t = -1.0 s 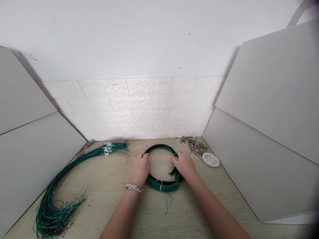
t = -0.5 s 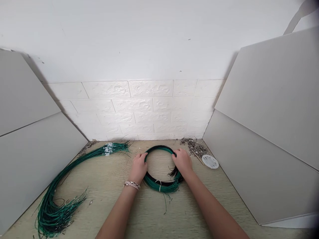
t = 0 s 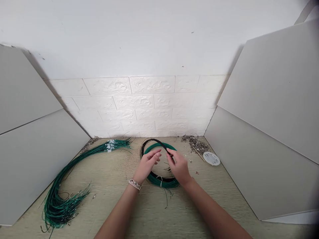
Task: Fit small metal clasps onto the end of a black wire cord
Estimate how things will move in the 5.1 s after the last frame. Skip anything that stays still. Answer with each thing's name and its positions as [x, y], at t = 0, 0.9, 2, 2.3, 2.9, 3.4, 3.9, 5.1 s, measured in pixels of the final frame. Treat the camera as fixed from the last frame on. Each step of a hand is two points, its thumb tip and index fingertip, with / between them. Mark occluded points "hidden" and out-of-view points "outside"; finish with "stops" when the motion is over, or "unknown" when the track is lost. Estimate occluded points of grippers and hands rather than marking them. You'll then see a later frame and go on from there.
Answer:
coiled bundle of black cords: [157, 159] [162, 164] [158, 171] stops
coiled bundle of green cords: [161, 166] [163, 165] [160, 173] stops
round white plastic disc: [211, 158] [211, 158] [211, 158] [209, 158] [207, 159] [162, 157] [160, 156] [152, 153]
left hand: [159, 152]/[161, 150] [163, 165]/[161, 170] [155, 164]/[152, 170] [156, 165]/[153, 170] [161, 162]/[161, 162] [159, 154]/[161, 151] [157, 154]/[158, 150] [153, 154]/[153, 151]
right hand: [169, 156]/[166, 151] [176, 156]/[174, 153] [186, 144]/[186, 147] [213, 152]/[209, 149] [211, 157]/[207, 155] [181, 136]/[180, 140] unknown

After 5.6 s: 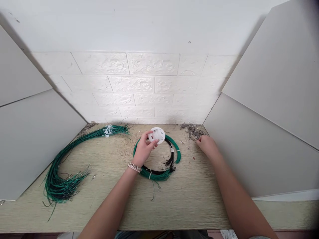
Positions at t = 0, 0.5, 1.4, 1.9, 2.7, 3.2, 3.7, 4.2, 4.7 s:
round white plastic disc: [157, 135] [157, 136] [165, 140] [167, 142] [165, 150] [164, 142] [166, 143] [164, 141] [162, 142]
thin wooden stick: [195, 139] [192, 138] [185, 139] [184, 142] [178, 146] [180, 142] [180, 142] [178, 142] [175, 144]
left hand: [157, 140]/[153, 133] [160, 143]/[150, 136] [166, 148]/[158, 140] [168, 150]/[160, 140] [164, 147]/[163, 142] [165, 143]/[162, 143] [167, 146]/[165, 141] [166, 146]/[168, 138] [165, 146]/[166, 143]
right hand: [198, 141]/[198, 145] [197, 137]/[196, 140] [188, 140]/[188, 144] [187, 134]/[186, 136] [170, 147]/[176, 151] [171, 143]/[172, 146] [173, 141]/[175, 148] [176, 137]/[173, 141] [170, 146]/[168, 140]

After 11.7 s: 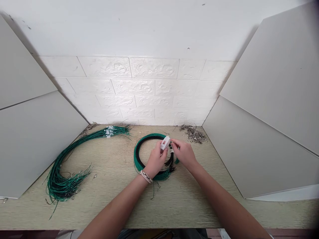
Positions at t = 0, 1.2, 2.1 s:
thin wooden stick: [172, 141] [172, 141] [181, 140]

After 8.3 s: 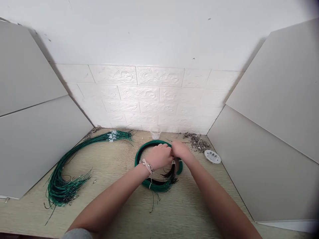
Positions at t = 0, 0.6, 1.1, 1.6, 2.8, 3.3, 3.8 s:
single black cord: hidden hidden hidden hidden [170, 135] [202, 117] [260, 222]
left hand: [174, 156]/[171, 156] [179, 165]/[171, 155] [177, 164]/[171, 149] [176, 163]/[171, 153] [147, 150]/[146, 150] [147, 150]/[146, 152] [152, 147]/[149, 150]
right hand: [174, 156]/[173, 155] [176, 157]/[176, 161] [176, 157]/[176, 161] [173, 154]/[175, 157] [193, 134]/[195, 138] [242, 110]/[232, 112] [306, 106]/[260, 123]

